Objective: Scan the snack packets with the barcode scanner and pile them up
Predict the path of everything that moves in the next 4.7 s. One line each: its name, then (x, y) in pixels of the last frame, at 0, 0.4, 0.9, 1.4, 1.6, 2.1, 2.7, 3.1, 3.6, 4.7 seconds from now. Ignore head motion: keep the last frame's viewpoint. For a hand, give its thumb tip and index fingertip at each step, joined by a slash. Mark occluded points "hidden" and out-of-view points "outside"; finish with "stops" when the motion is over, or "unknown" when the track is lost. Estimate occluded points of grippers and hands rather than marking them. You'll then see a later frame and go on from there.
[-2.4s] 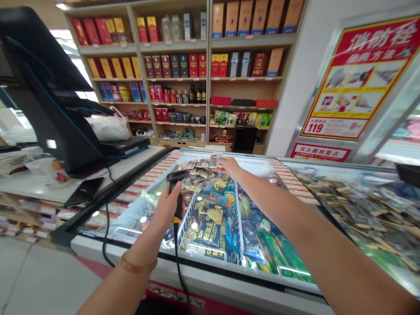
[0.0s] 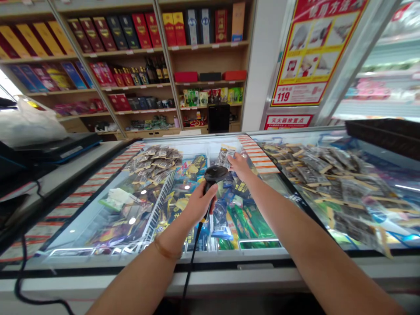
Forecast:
black and yellow barcode scanner: (213, 183) (215, 184) (215, 183) (139, 182) (104, 190) (69, 210) (200, 174) (226, 176) (220, 178) (217, 178)
clear snack packet with gold edges: (225, 157) (225, 156) (226, 156) (216, 154) (189, 158) (142, 172) hidden hidden hidden hidden
clear snack packet with gold edges: hidden hidden hidden hidden hidden hidden hidden (345, 217) (334, 209) (229, 155)
left hand: (220, 184)/(214, 190) (222, 187)/(216, 192) (223, 187)/(216, 193) (146, 175)/(147, 187) (110, 182)/(116, 194) (75, 200)/(86, 210) (205, 164)/(204, 176) (236, 173)/(230, 181) (229, 177)/(222, 186) (225, 175)/(220, 185)
right hand: (225, 154)/(226, 156) (225, 154)/(225, 156) (227, 154)/(227, 156) (215, 158)/(216, 157) (190, 159)/(193, 161) (140, 170)/(141, 167) (256, 172)/(256, 172) (360, 226)/(351, 210) (336, 218)/(326, 196) (230, 153)/(229, 156)

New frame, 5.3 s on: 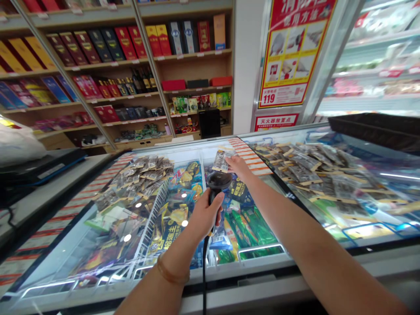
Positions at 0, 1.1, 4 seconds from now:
black and yellow barcode scanner: (217, 188) (124, 209) (209, 187)
clear snack packet with gold edges: (222, 160) (172, 172) hidden
left hand: (227, 192)/(219, 200) (129, 204)/(134, 214) (219, 187)/(213, 194)
right hand: (222, 157)/(223, 162) (173, 172)/(176, 170) (231, 153)/(231, 155)

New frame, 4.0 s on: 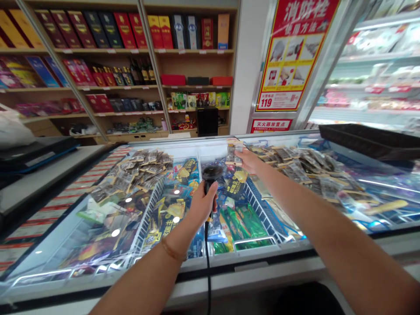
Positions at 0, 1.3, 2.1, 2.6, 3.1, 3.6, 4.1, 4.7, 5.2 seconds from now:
black and yellow barcode scanner: (211, 182) (217, 182) (79, 210) (148, 187) (208, 181) (208, 185) stops
clear snack packet with gold edges: (234, 151) (224, 159) (135, 160) hidden hidden hidden hidden hidden hidden
clear snack packet with gold edges: hidden hidden hidden hidden hidden (274, 155) (248, 157) (218, 160) (219, 159)
left hand: (221, 182)/(214, 189) (226, 183)/(218, 190) (87, 200)/(97, 213) (154, 180)/(156, 193) (217, 178)/(212, 187) (215, 185)/(211, 193) (218, 189)/(212, 195) stops
right hand: (231, 152)/(230, 153) (226, 154)/(225, 157) (136, 157)/(140, 155) (199, 160)/(197, 156) (284, 157)/(296, 155) (272, 157)/(278, 155) unknown

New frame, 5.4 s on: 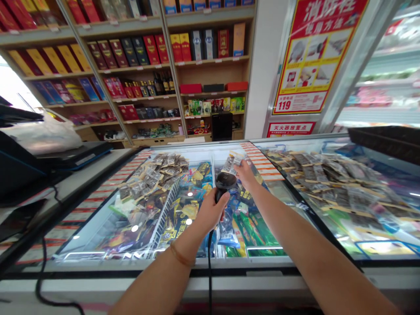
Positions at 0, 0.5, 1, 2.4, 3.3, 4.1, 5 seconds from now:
black and yellow barcode scanner: (223, 187) (140, 186) (112, 198) (215, 185) (222, 189) stops
clear snack packet with gold edges: (232, 164) (196, 161) (171, 161) hidden hidden hidden hidden
clear snack packet with gold edges: hidden hidden hidden (278, 140) (229, 163) stops
left hand: (231, 192)/(224, 197) (146, 181)/(149, 191) (117, 190)/(125, 199) (222, 185)/(217, 191) (228, 195)/(222, 200) stops
right hand: (232, 166)/(233, 162) (198, 161)/(200, 157) (173, 160)/(174, 153) (276, 147)/(280, 145) (229, 163)/(228, 163) stops

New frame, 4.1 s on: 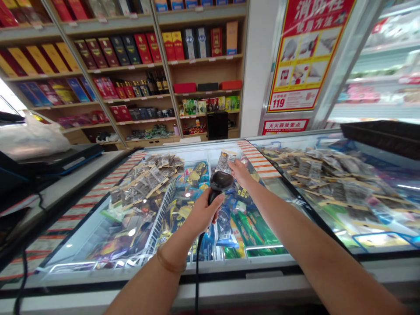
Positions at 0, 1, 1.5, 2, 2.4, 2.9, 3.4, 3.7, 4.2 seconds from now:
black and yellow barcode scanner: (219, 188) (219, 188) (136, 197) (87, 216) (157, 191) (206, 185) (201, 188) (204, 189) (213, 192)
clear snack packet with gold edges: (226, 161) (228, 162) (205, 160) (139, 170) hidden hidden hidden hidden hidden
clear snack packet with gold edges: hidden hidden hidden hidden hidden (308, 166) (254, 157) (226, 164) (223, 164)
left hand: (225, 194)/(219, 199) (227, 195)/(219, 200) (145, 192)/(144, 203) (91, 210)/(100, 223) (163, 185)/(164, 197) (212, 183)/(208, 194) (208, 186)/(204, 196) (211, 189)/(206, 198) (220, 197)/(214, 203)
right hand: (226, 160)/(226, 162) (228, 160)/(227, 162) (206, 161)/(206, 160) (139, 164)/(141, 160) (215, 166)/(214, 164) (301, 166)/(319, 162) (256, 156)/(258, 153) (227, 163)/(228, 162) (225, 165)/(225, 164)

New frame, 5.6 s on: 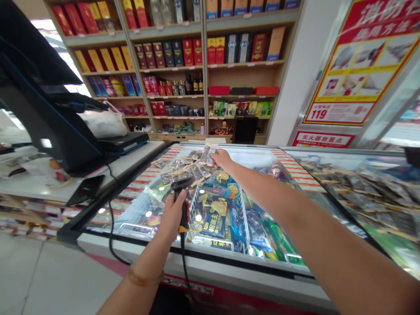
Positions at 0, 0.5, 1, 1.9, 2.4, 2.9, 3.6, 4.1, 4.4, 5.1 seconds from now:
black and yellow barcode scanner: (181, 192) (180, 192) (247, 176) (247, 182) (250, 184) (260, 188) (266, 190) (260, 188) (219, 178) (160, 189)
clear snack packet with gold edges: hidden hidden hidden (267, 177) (260, 177) (271, 167) (267, 167) (269, 169) (264, 167) (186, 160)
left hand: (187, 188)/(185, 200) (186, 189)/(184, 201) (258, 172)/(249, 182) (257, 180)/(248, 189) (261, 182)/(251, 190) (272, 191)/(260, 196) (276, 196)/(264, 201) (271, 190)/(260, 196) (227, 174)/(222, 184) (168, 182)/(168, 192)
right hand: (210, 156)/(209, 156) (207, 156)/(208, 153) (321, 170)/(318, 167) (271, 184)/(273, 186) (258, 177)/(266, 178) (272, 165)/(272, 163) (270, 164)/(271, 162) (271, 165)/(272, 165) (263, 163)/(265, 164) (189, 154)/(193, 150)

